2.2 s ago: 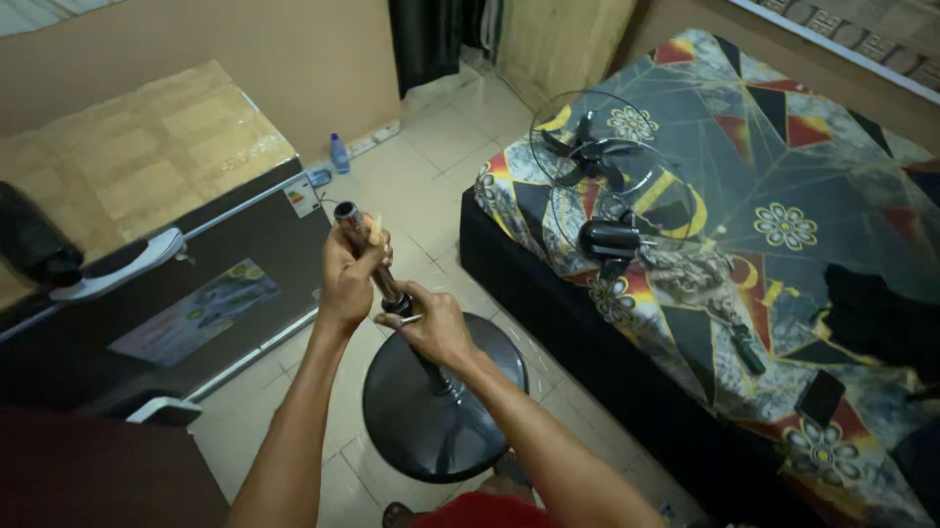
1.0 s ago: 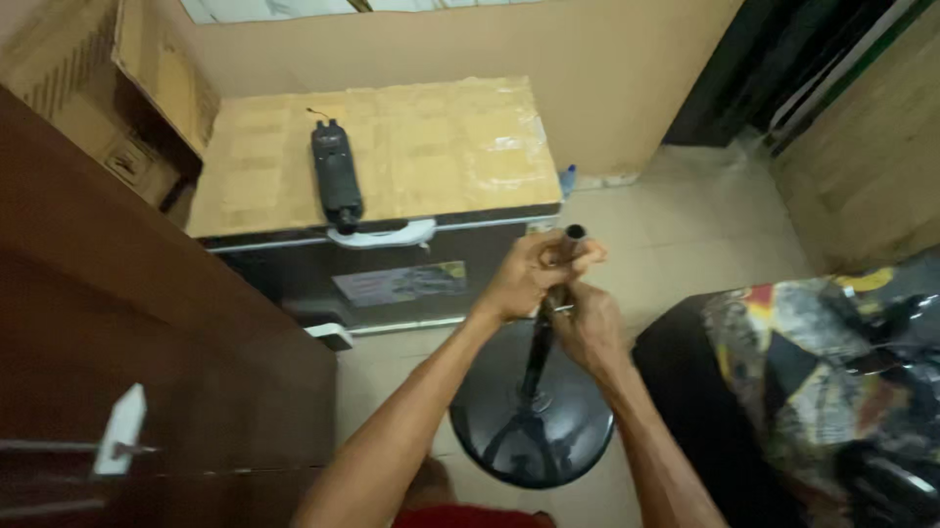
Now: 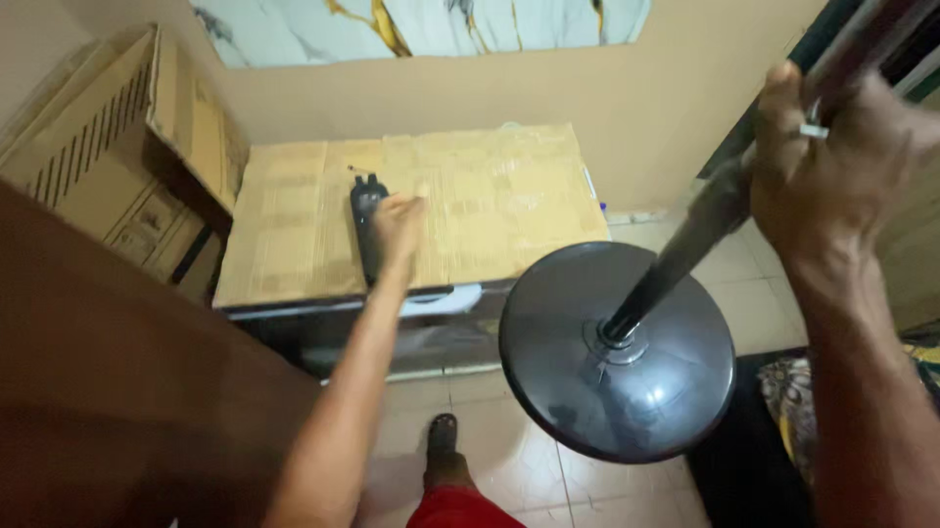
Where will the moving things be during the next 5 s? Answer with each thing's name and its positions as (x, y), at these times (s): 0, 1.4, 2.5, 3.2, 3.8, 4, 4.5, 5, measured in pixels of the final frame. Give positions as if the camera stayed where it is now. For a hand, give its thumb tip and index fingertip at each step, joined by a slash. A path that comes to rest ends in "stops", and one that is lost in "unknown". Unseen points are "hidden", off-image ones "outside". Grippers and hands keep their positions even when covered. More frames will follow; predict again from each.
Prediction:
black fan stand with round base and pole: (632, 314) (552, 174) (582, 255) stops
black fan control housing: (367, 227) (396, 249) (766, 438) (838, 514) outside outside outside outside
metal screw with black knob: (812, 132) (608, 66) hidden outside outside outside outside outside
left hand: (423, 200)/(412, 197) (415, 258)/(407, 266) (779, 483)/(762, 446) outside outside outside outside outside
right hand: (792, 102)/(792, 119) (577, 54)/(610, 42) outside outside outside outside outside outside

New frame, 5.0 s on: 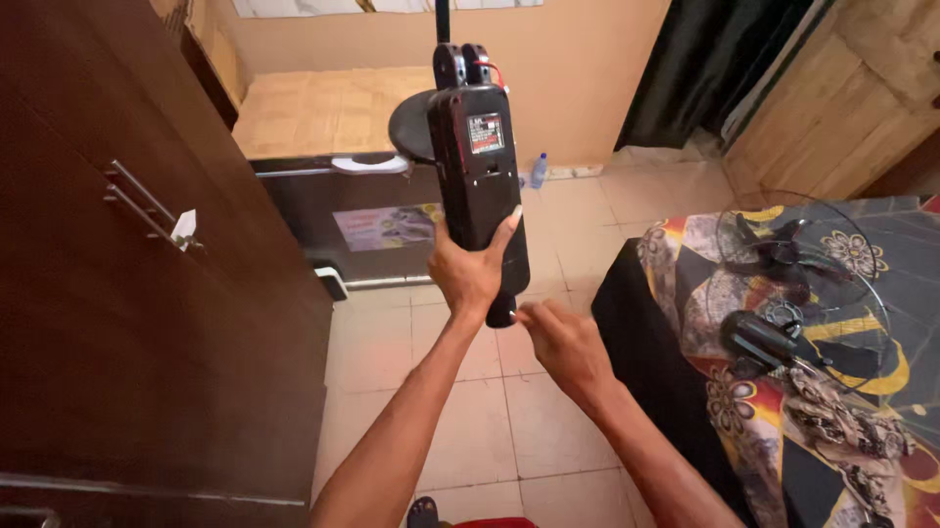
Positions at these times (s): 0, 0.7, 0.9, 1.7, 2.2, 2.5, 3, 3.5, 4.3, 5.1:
black fan control housing: (480, 183) (460, 162) (451, 161) (436, 122) (429, 77) (414, 64) (417, 59) (427, 75) (502, 197) (535, 296)
metal screw with black knob: (519, 314) (510, 283) (506, 279) (480, 235) (474, 183) (462, 158) (454, 150) (461, 148) (483, 169) (540, 262)
left hand: (517, 215)/(465, 210) (495, 191)/(442, 197) (486, 184)/(435, 192) (466, 148)/(425, 155) (459, 96)/(418, 106) (446, 81)/(410, 94) (443, 77)/(411, 89) (450, 82)/(421, 106) (508, 161)/(518, 173) (542, 271)/(548, 281)
right hand: (518, 313)/(524, 302) (511, 267)/(520, 282) (505, 281)/(507, 263) (482, 227)/(488, 229) (477, 178)/(483, 164) (463, 162)/(467, 154) (456, 159)/(459, 149) (465, 161)/(461, 140) (478, 154)/(488, 149) (532, 238)/(541, 239)

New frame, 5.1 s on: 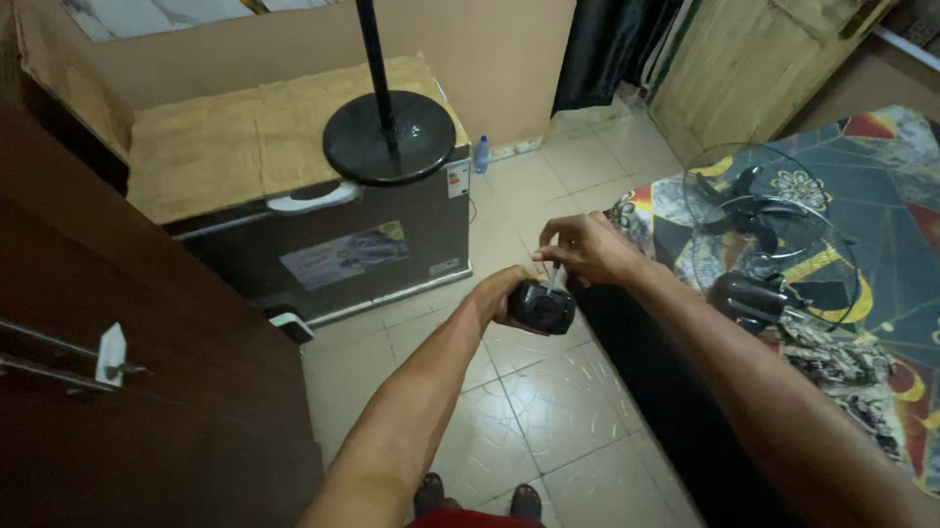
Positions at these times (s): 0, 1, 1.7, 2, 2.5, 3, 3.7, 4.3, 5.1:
black fan control housing: (540, 305) (523, 320) (534, 301) (553, 276) (551, 206) (549, 136) (597, 74) (621, 29) outside
metal screw with black knob: (554, 276) (526, 291) (546, 270) (572, 238) (566, 152) (564, 80) (623, 12) outside outside
left hand: (543, 277)/(550, 286) (525, 294)/(535, 305) (532, 279)/(546, 291) (550, 250)/(565, 261) (550, 179)/(558, 189) (554, 117)/(555, 126) (597, 54)/(604, 63) (626, 10)/(631, 18) outside
right hand: (542, 252)/(547, 249) (521, 269)/(522, 271) (541, 250)/(553, 257) (572, 221)/(565, 225) (564, 132)/(561, 142) (563, 64)/(565, 76) outside/(623, 10) outside outside

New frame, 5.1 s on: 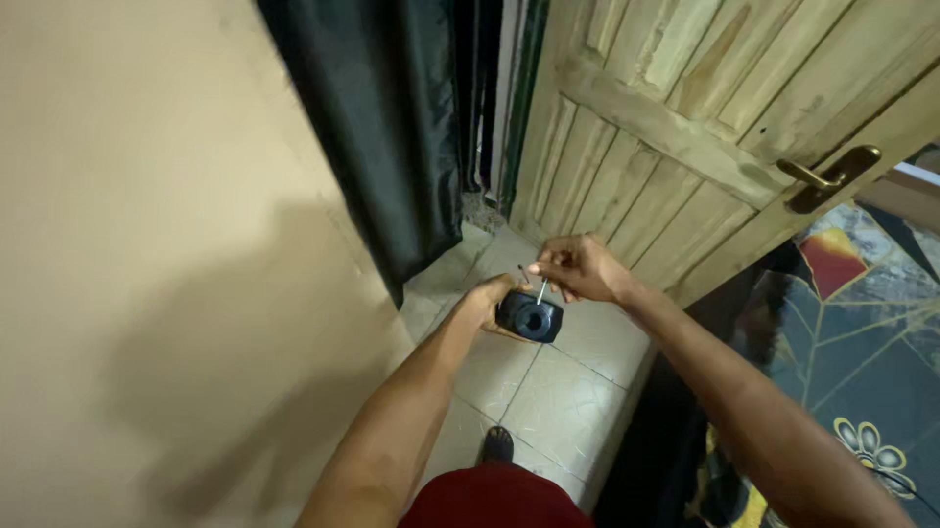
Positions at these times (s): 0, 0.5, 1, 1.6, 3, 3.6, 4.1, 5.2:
black fan control housing: (529, 315) (594, 290) (660, 359) outside outside outside outside hidden
metal screw with black knob: (542, 289) (625, 255) (710, 328) outside outside outside hidden hidden
left hand: (531, 285)/(540, 293) (606, 265)/(608, 280) (690, 347)/(685, 358) outside outside outside unknown
right hand: (534, 272)/(540, 275) (634, 248)/(628, 246) (736, 323)/(735, 324) outside outside outside unknown

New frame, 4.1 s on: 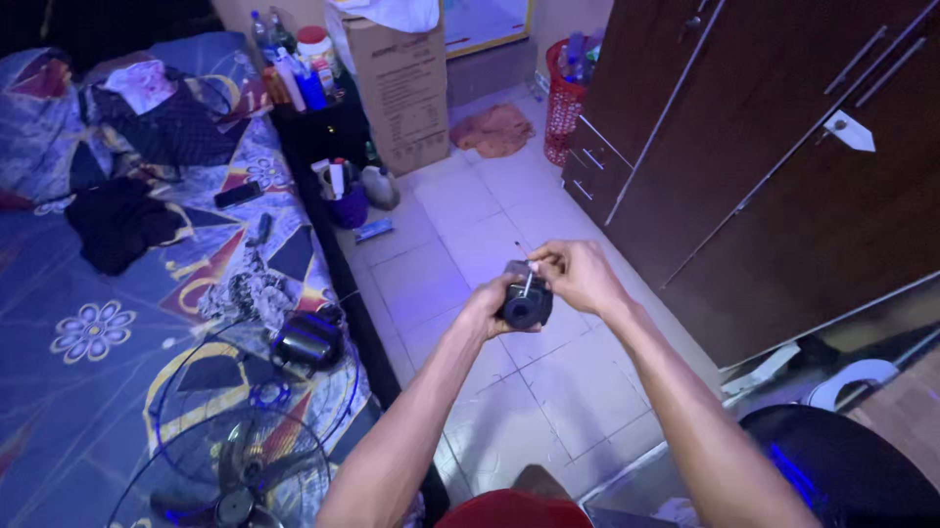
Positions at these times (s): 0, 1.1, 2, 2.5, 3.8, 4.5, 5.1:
black fan control housing: (524, 298) (896, 289) hidden hidden hidden hidden hidden
metal screw with black knob: (529, 279) (914, 243) outside hidden hidden hidden hidden
left hand: (519, 274)/(532, 284) (908, 271)/(907, 299) outside unknown
right hand: (538, 267)/(531, 257) outside outside unknown

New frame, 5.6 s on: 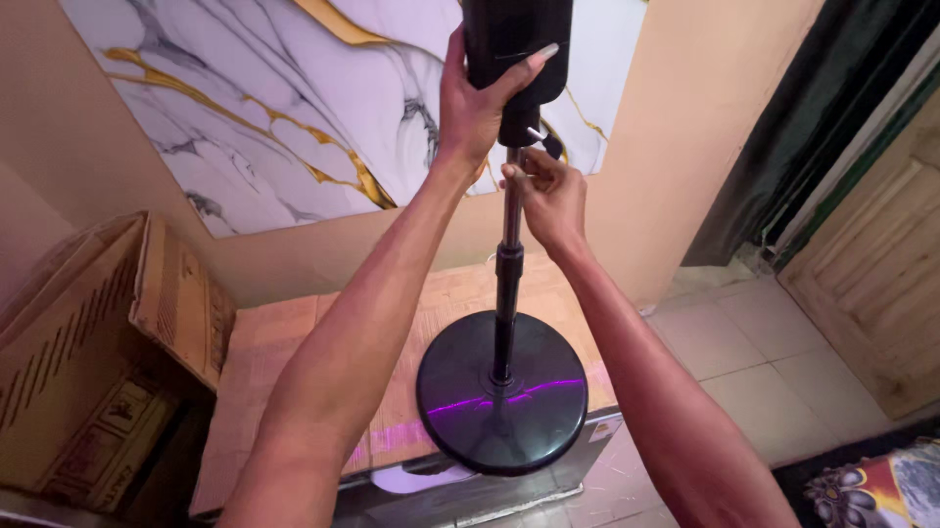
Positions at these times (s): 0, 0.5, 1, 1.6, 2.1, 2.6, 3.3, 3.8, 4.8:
black fan control housing: (517, 47) (512, 57) (515, 63) (518, 58) (513, 61) (509, 70) (518, 73) (518, 77) (524, 81)
left hand: (537, 65)/(504, 28) (535, 65)/(498, 30) (539, 68)/(507, 31) (538, 74)/(509, 34) (535, 72)/(506, 42) (534, 73)/(508, 46) (538, 90)/(510, 54) (537, 87)/(512, 54) (540, 90)/(516, 60)
right hand: (504, 169)/(512, 155) (539, 145)/(543, 131) (549, 131)/(544, 136) (543, 144)/(544, 140) (544, 126)/(546, 145) (548, 143)/(543, 136) (540, 160)/(548, 150) (529, 167)/(542, 143) (537, 152)/(556, 149)

